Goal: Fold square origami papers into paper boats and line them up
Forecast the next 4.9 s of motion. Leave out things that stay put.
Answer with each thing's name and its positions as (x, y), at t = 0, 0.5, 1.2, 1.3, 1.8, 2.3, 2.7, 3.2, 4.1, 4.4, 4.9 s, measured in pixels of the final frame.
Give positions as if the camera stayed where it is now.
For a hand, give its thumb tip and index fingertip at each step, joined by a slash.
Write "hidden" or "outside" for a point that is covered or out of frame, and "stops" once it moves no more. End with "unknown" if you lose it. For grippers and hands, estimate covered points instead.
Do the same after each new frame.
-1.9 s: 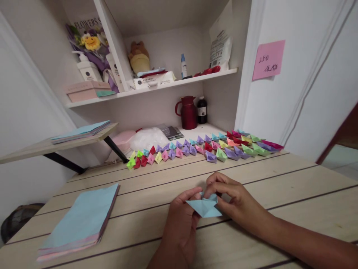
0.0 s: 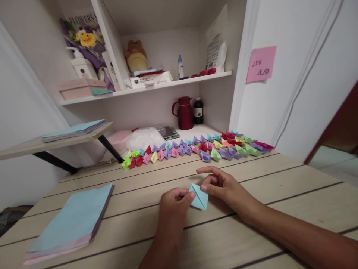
light blue origami paper: (199, 197) (194, 211) (198, 212) (198, 212) (196, 211) (194, 211) (193, 210) (193, 210) (196, 218) (198, 220) (197, 222)
left hand: (194, 192)/(193, 195) (188, 205)/(184, 203) (196, 211)/(199, 209) (199, 219)/(198, 208) (190, 208)/(190, 209) (187, 206)/(185, 208) (186, 207)/(181, 205) (186, 207)/(187, 203) (190, 210)/(178, 191) stops
right hand: (201, 186)/(198, 174) (195, 199)/(194, 202) (208, 221)/(199, 212) (206, 217)/(199, 211) (201, 205)/(201, 209) (197, 204)/(199, 202) (194, 196)/(198, 198) (193, 199)/(189, 203) (197, 209)/(191, 204) (197, 211)/(193, 206) (197, 214)/(195, 214)

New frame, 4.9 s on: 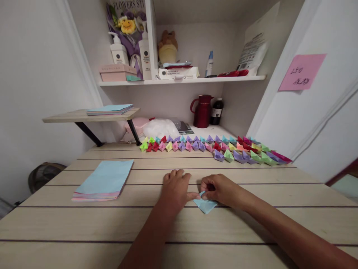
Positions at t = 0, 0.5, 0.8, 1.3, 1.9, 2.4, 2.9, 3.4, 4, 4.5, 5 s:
light blue origami paper: (205, 204) (204, 167) (204, 170) (205, 172) (206, 170) (202, 172) (198, 180) stops
left hand: (200, 194)/(192, 178) (190, 169)/(182, 161) (212, 182)/(205, 171) (199, 170)/(205, 169) (189, 168)/(190, 156) (194, 169)/(199, 170) (192, 183)/(195, 187) (195, 186)/(197, 187) (193, 183)/(192, 186) (195, 182)/(191, 184) (190, 181)/(192, 171)
right hand: (206, 197)/(205, 197) (210, 163)/(212, 168) (209, 165)/(210, 168) (211, 174)/(207, 169) (218, 169)/(216, 174) (212, 174)/(206, 172) (204, 182)/(200, 183) (202, 185)/(203, 188) (203, 181)/(205, 184) (204, 181)/(199, 179) (204, 184)/(195, 185)

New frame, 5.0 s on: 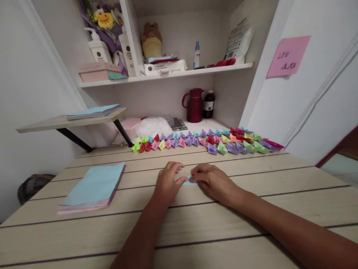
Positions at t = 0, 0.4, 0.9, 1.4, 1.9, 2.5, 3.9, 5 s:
light blue origami paper: (190, 179) (190, 180) (192, 181) (186, 181) (188, 177) (193, 162) (194, 166) (190, 166)
left hand: (184, 179)/(185, 169) (186, 180)/(192, 176) (185, 181)/(191, 177) (194, 189)/(192, 178) (185, 174)/(186, 178) (194, 168)/(190, 168) (194, 169)/(189, 177) (186, 163)/(186, 168)
right hand: (198, 180)/(189, 182) (195, 182)/(198, 185) (196, 185)/(190, 178) (193, 181)/(190, 181) (189, 174)/(190, 181) (194, 168)/(194, 172) (195, 171)/(199, 177) (204, 155)/(198, 159)

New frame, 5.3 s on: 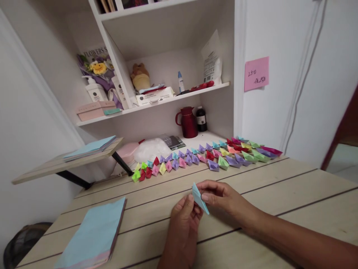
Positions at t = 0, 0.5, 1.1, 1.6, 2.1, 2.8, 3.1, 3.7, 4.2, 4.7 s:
light blue origami paper: (199, 198) (201, 200) (205, 206) (202, 205) (193, 197) (194, 195) (194, 194) (201, 198) stops
left hand: (193, 194)/(200, 195) (196, 195)/(202, 195) (197, 197)/(202, 198) (201, 201)/(201, 199) (191, 196)/(190, 194) (193, 194)/(191, 193) (198, 199)/(199, 198) (194, 204)/(200, 203) (196, 205)/(200, 199) (197, 204)/(200, 203)
right hand: (203, 197)/(195, 191) (200, 200)/(197, 194) (201, 200)/(201, 203) (200, 201)/(197, 197) (199, 193)/(198, 200) (199, 198)/(200, 203) (199, 196)/(202, 205) (204, 197)/(202, 195) (203, 200)/(203, 204) (204, 201)/(204, 205)

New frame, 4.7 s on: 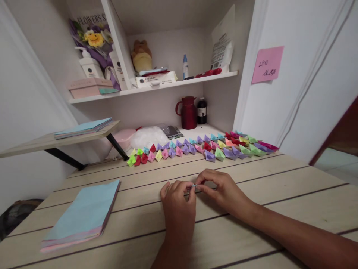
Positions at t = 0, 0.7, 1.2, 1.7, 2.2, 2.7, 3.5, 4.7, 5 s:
light blue origami paper: (194, 186) (195, 190) (194, 189) (195, 190) (194, 189) (193, 193) (193, 200) (194, 198) (196, 196)
left hand: (190, 190)/(194, 189) (189, 192)/(195, 192) (186, 187)/(187, 176) (189, 190)/(194, 189) (188, 190)/(193, 192) (183, 187)/(186, 187) (184, 199)/(188, 196) (187, 201)/(192, 199) (187, 202)/(192, 198)
right hand: (198, 186)/(198, 190) (199, 189)/(198, 193) (197, 185)/(199, 188) (199, 189)/(197, 191) (200, 188)/(199, 192) (200, 187)/(199, 191) (197, 208)/(202, 204) (201, 198)/(193, 196) (204, 195)/(193, 192)

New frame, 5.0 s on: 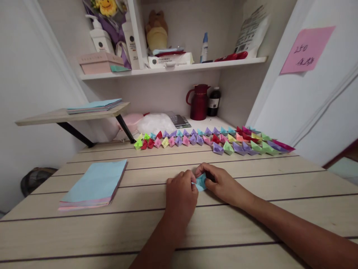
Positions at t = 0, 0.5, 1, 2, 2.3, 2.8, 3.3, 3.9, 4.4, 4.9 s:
light blue origami paper: (200, 182) (201, 183) (203, 187) (201, 183) (200, 183) (200, 180) (201, 174) (202, 172) (202, 175) (200, 169)
left hand: (191, 187)/(196, 184) (192, 188)/(199, 186) (194, 185)/(201, 185) (195, 187)/(202, 183) (196, 187)/(199, 184) (196, 183)/(197, 184) (196, 173)/(194, 175) (194, 172)/(192, 174) (200, 178)/(198, 181) (199, 172)/(196, 176)
right hand: (209, 182)/(198, 178) (205, 183)/(198, 181) (208, 185)/(202, 185) (205, 182)/(202, 181) (205, 181)/(202, 182) (204, 180)/(203, 182) (205, 169)/(209, 181) (203, 171)/(207, 169) (203, 175)/(203, 171) (209, 159)/(202, 159)

